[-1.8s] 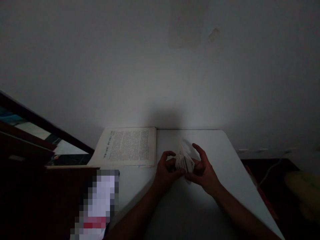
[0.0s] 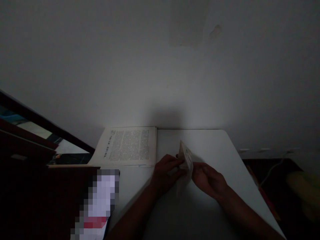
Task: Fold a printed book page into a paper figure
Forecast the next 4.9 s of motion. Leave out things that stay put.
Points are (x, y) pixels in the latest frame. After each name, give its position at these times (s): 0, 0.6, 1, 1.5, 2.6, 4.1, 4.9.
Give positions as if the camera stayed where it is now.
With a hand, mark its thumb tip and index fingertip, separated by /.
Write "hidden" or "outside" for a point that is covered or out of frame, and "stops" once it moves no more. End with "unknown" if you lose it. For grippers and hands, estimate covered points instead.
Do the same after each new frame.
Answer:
small folded paper boat: (186, 165) (185, 167) (185, 173) (186, 174) (179, 167) (159, 143) (156, 142)
left hand: (184, 172)/(185, 161) (183, 172)/(184, 164) (186, 176)/(186, 165) (187, 176)/(188, 171) (179, 167)/(181, 161) (165, 160)/(165, 157) (164, 158)/(163, 155)
right hand: (202, 168)/(185, 168) (193, 182)/(178, 169) (198, 175)/(180, 165) (197, 178)/(179, 169) (194, 169)/(186, 161) (166, 144)/(168, 147) (163, 147)/(165, 153)

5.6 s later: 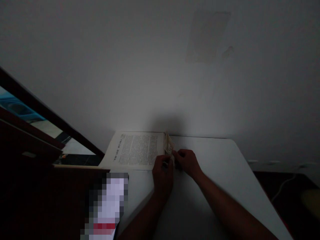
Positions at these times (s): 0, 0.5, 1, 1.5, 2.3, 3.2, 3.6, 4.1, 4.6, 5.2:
small folded paper boat: (169, 147) (169, 147) (173, 148) (173, 148) (173, 148) (173, 148) (173, 148) (171, 160) (172, 145) (173, 142)
printed book page with bold heading: (135, 150) (135, 150) (135, 150) (135, 150) (135, 148) (215, 145) (207, 149) (208, 150) (207, 151) (206, 156)
left hand: (171, 161)/(170, 160) (167, 161)/(167, 159) (163, 164)/(158, 161) (158, 161)/(157, 166) (158, 155)/(157, 159) (221, 183)/(220, 185) (208, 174)/(208, 177) (160, 166)/(163, 158) (169, 158)/(169, 158) (183, 158)/(177, 146)
right hand: (173, 152)/(176, 161) (176, 149)/(178, 161) (183, 154)/(184, 168) stops

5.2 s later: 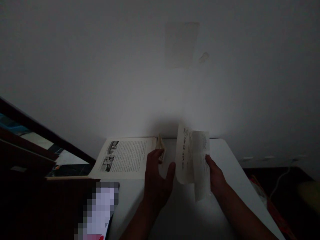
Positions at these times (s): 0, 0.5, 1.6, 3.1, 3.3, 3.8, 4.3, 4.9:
printed book page with bold heading: (194, 159) (191, 170) (193, 176) stops
left hand: (169, 163)/(164, 151) (186, 166)/(184, 161) (180, 164)/(181, 172) (178, 163)/(179, 173) (179, 164)/(179, 174) (179, 164)/(179, 174) (179, 164)/(182, 171) (179, 164)/(182, 170)
right hand: (205, 155)/(189, 157) (196, 160)/(189, 155) (195, 166)/(193, 155) (195, 171)/(192, 157) (197, 174)/(193, 158) (197, 174)/(194, 162) stops

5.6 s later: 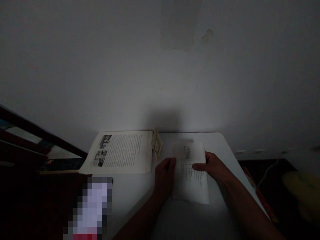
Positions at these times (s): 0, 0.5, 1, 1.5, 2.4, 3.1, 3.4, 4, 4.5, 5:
left hand: (175, 159)/(178, 164) (174, 158)/(177, 164) (174, 159)/(177, 164) (173, 157)/(175, 163) (172, 155)/(175, 160) (173, 155)/(176, 159) (173, 156)/(176, 160) (174, 158)/(176, 164) (174, 159)/(173, 154) (184, 173)/(189, 172)
right hand: (194, 167)/(190, 158) (193, 167)/(190, 157) (195, 165)/(192, 157) (202, 161)/(200, 156) (200, 160)/(207, 157) (200, 160)/(208, 158) (200, 161)/(208, 158) (199, 161)/(206, 159) (196, 162)/(195, 159) (195, 162)/(194, 160)

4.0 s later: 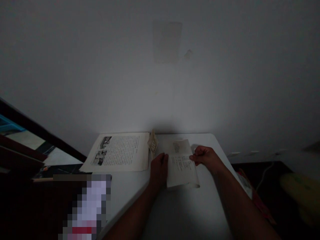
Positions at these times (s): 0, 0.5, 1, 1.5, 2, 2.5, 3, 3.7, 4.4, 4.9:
left hand: (168, 154)/(170, 161) (169, 156)/(168, 153) (177, 168)/(182, 167) (178, 168)/(181, 162) (180, 169)/(182, 164) stops
right hand: (191, 157)/(197, 156) (189, 159)/(188, 157) (188, 160)/(187, 158) (188, 158)/(186, 157) (186, 158)/(184, 158) (187, 162)/(185, 161) (187, 161)/(185, 158) (187, 159)/(186, 158) (184, 145)/(183, 145) (186, 156)/(186, 155)

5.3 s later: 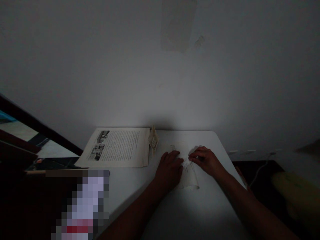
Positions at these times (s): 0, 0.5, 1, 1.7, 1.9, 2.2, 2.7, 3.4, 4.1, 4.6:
printed book page with bold heading: (183, 167) (184, 167) (184, 167) (184, 167) (184, 167) (184, 168) (184, 169) (184, 170) (189, 167) (188, 177)
left hand: (181, 168)/(184, 161) (181, 167)/(184, 162) (181, 167)/(184, 162) (181, 167)/(184, 161) (181, 167)/(184, 162) (181, 167)/(184, 162) (182, 168)/(185, 162) (182, 169)/(185, 162) (173, 153)/(172, 148) (173, 152)/(175, 155)
right hand: (190, 158)/(189, 158) (187, 149)/(187, 148) (187, 148)/(188, 148) (192, 166)/(194, 164) (194, 171)/(195, 168) (196, 179)/(198, 177) (200, 190)/(202, 186) (186, 153)/(188, 146) (202, 152)/(205, 145) (196, 156)/(194, 156)

